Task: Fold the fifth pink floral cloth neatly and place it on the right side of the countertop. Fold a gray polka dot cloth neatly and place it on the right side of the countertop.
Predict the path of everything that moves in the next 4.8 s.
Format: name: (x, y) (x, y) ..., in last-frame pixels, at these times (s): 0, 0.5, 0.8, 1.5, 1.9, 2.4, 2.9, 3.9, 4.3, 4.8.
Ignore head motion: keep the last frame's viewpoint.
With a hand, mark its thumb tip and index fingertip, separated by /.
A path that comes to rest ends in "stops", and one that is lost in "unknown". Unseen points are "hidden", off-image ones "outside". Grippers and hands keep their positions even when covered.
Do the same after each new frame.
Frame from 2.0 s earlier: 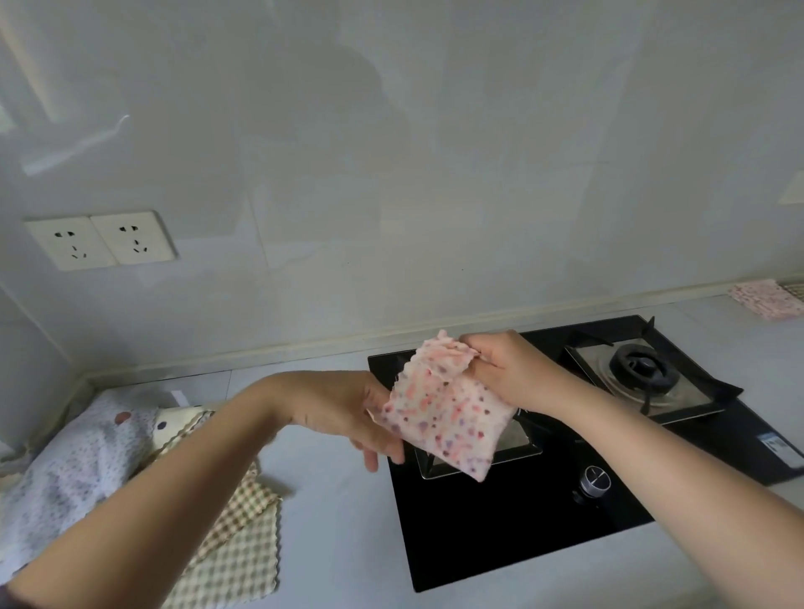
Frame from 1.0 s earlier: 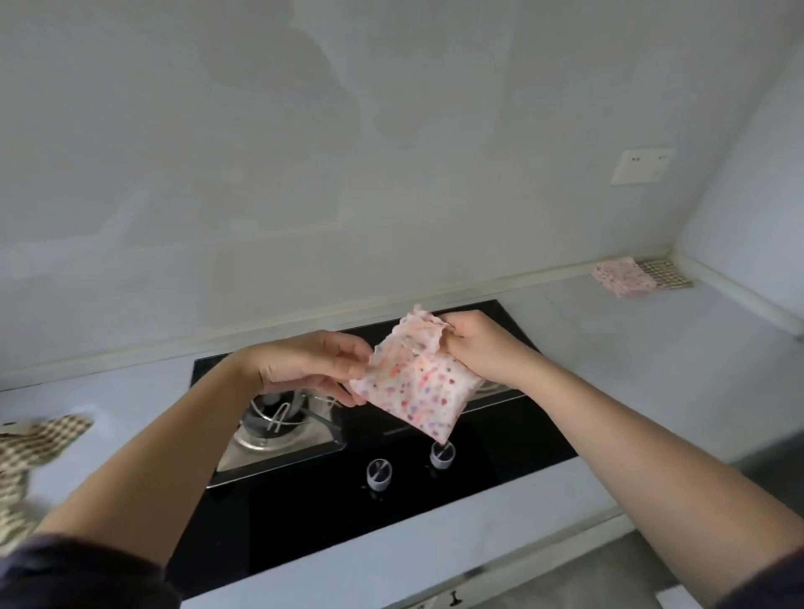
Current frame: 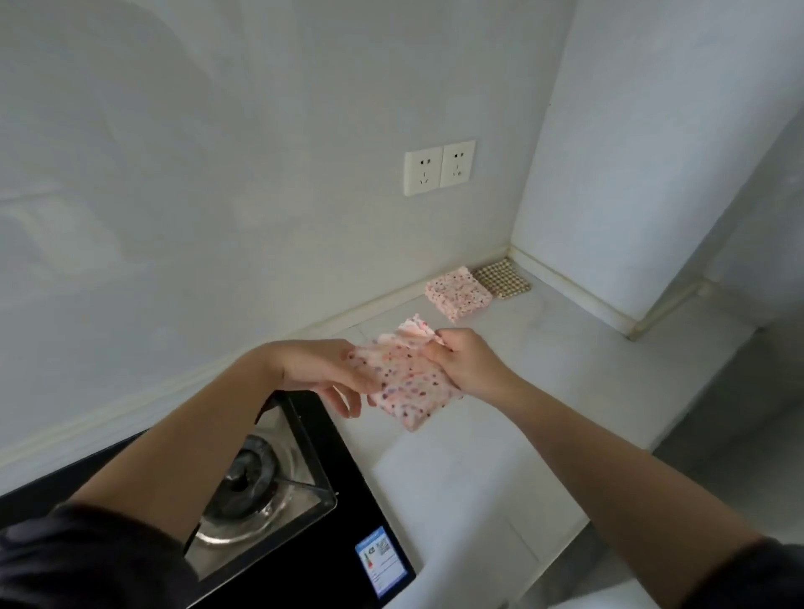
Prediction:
pink floral cloth: (404, 374) (438, 319) (462, 302) (459, 292) (466, 286) (459, 289) (452, 293) (459, 293) (459, 293) hidden
left hand: (381, 393)/(391, 393) (411, 310)/(413, 325) (436, 285)/(441, 299) (449, 302)/(453, 295) (456, 288)/(453, 280) (438, 280)/(430, 285) (429, 284)/(433, 296) (380, 392)/(383, 396) outside outside
right hand: (423, 345)/(436, 363) (451, 292)/(453, 313) (469, 286)/(465, 297) (482, 307)/(472, 299) (475, 270)/(458, 270) (464, 275)/(457, 262) (453, 285)/(442, 281) (419, 367)/(412, 338) outside/(200, 558) outside

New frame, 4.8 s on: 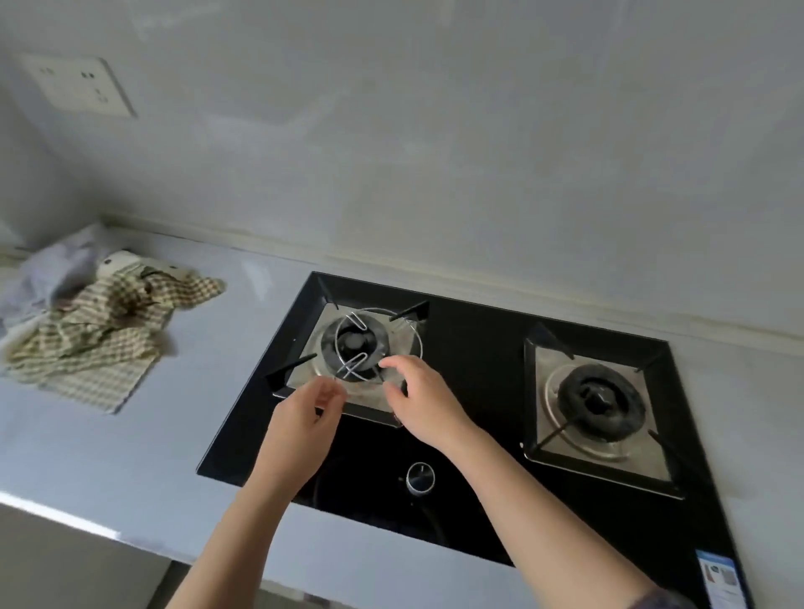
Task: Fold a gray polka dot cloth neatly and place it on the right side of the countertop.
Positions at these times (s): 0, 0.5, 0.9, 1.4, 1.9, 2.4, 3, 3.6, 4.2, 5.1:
gray polka dot cloth: (57, 270) (57, 270) (40, 260) outside (104, 313) (144, 340) (179, 332) (168, 370) (176, 371) (180, 349)
left hand: (344, 393)/(351, 396) (120, 331)/(129, 329) (62, 283)/(57, 281) outside (44, 227)/(67, 269) (62, 271)/(62, 291) (155, 336)/(155, 340) (124, 361)/(152, 351) (104, 340)/(114, 339) (119, 359)/(143, 355)
right hand: (386, 380)/(378, 360) (194, 320)/(194, 312) (98, 288)/(103, 283) (77, 269)/(91, 248) (141, 256)/(146, 278) (209, 278)/(203, 298) (231, 300)/(227, 319) (205, 365)/(199, 348) (201, 369)/(200, 337) (221, 381)/(196, 347)

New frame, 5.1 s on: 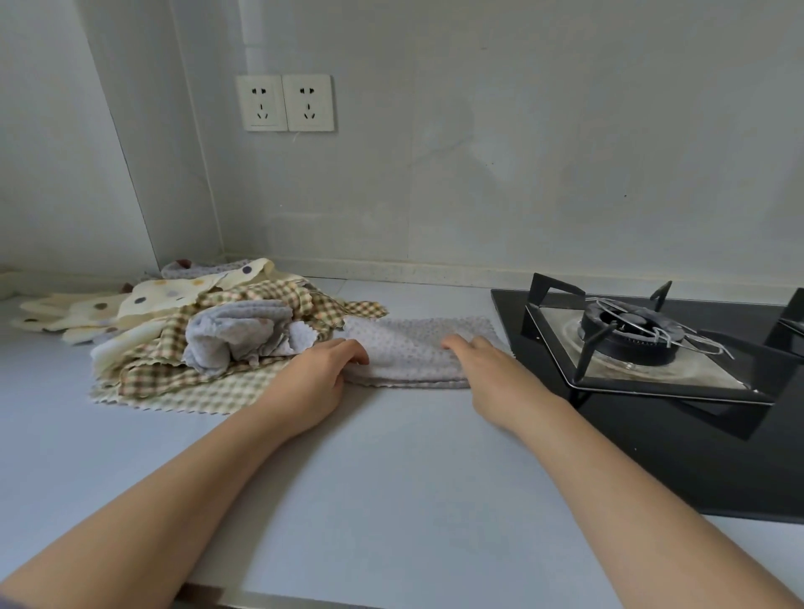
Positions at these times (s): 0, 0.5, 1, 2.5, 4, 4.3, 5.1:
gray polka dot cloth: (412, 352) (413, 354) (413, 362) (414, 387) (406, 398) (416, 368) (430, 383)
left hand: (330, 372)/(362, 364) (365, 359)/(358, 354) (331, 330)/(335, 341) (333, 338)/(322, 341) (342, 354)/(366, 352) (385, 391)/(397, 344) (393, 334)/(390, 348)
right hand: (492, 379)/(441, 343) (456, 369)/(447, 358) (485, 328)/(481, 332) (489, 350)/(490, 331) (440, 384)/(393, 370) (443, 364)/(426, 389) (450, 335)/(466, 356)

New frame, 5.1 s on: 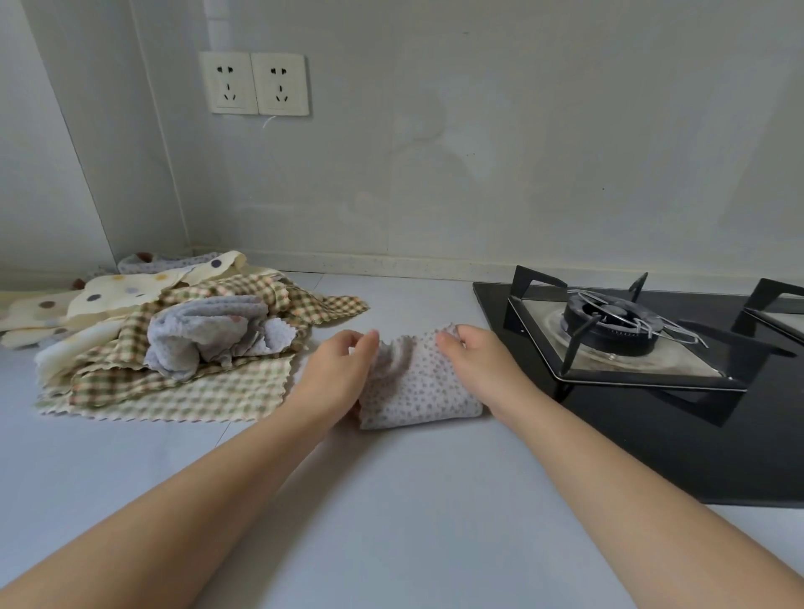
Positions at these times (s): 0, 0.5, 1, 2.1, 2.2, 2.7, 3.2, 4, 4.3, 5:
gray polka dot cloth: (417, 380) (414, 377) (422, 375) (406, 363) (404, 363) (400, 363) (400, 366) (397, 376) (394, 351) (417, 188)
left hand: (377, 331)/(374, 345) (388, 352)/(371, 351) (396, 388)/(413, 382) (338, 382)/(352, 365) (343, 383)/(359, 364) (349, 368)/(357, 365) (385, 338)/(383, 310) (371, 332)/(347, 332) (361, 325)/(355, 310) (398, 182)/(390, 186)
right hand: (437, 330)/(453, 352) (437, 320)/(456, 348) (460, 340)/(447, 320) (446, 348)/(429, 345) (443, 357)/(428, 356) (436, 402)/(405, 381) (433, 335)/(422, 326) (410, 337)/(418, 339) (417, 334)/(435, 326) (433, 137)/(433, 146)

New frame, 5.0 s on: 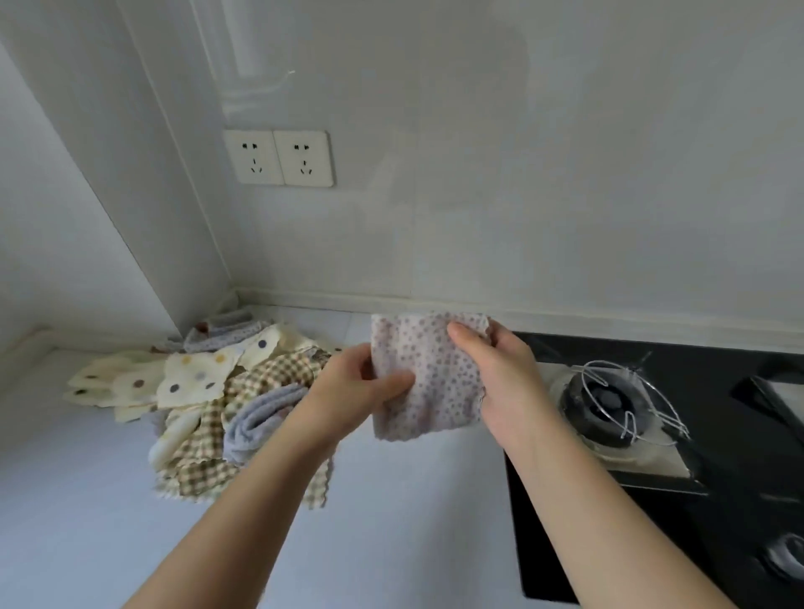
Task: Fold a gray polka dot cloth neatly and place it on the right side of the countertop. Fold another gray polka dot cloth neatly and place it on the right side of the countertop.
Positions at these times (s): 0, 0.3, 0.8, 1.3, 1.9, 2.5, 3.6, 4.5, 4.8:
gray polka dot cloth: (428, 375) (405, 329) (378, 340) (457, 323) outside outside outside outside outside
left hand: (412, 373)/(406, 361) (348, 338)/(374, 297) (346, 278)/(355, 283) (408, 255)/(423, 262) outside outside outside outside outside
right hand: (444, 326)/(444, 325) (432, 273)/(438, 303) (419, 313)/(406, 316) (491, 296)/(476, 293) outside outside outside outside outside

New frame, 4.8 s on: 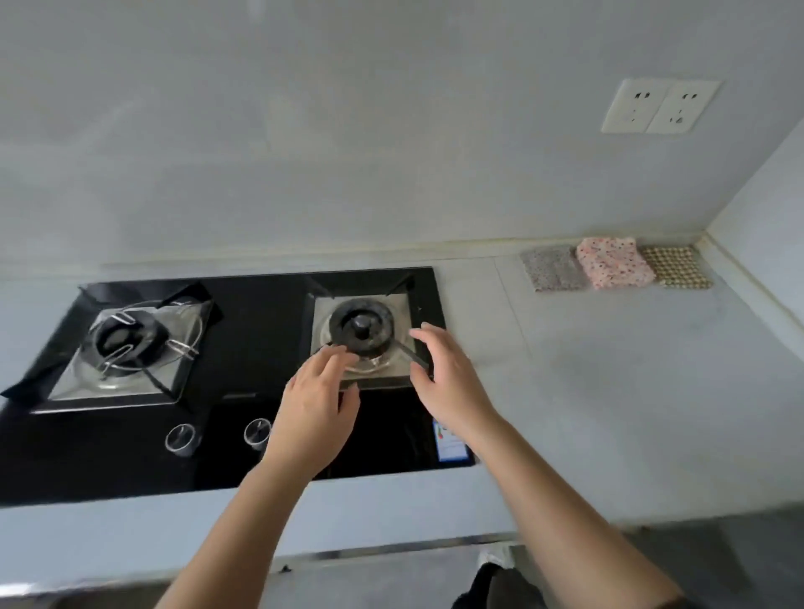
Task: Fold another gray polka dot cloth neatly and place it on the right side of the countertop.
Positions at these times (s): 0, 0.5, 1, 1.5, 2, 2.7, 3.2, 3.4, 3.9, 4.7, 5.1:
left hand: (351, 385)/(357, 357) outside outside outside outside outside outside outside outside outside outside
right hand: (415, 363)/(411, 330) (85, 417)/(77, 382) outside outside outside outside outside outside outside outside outside

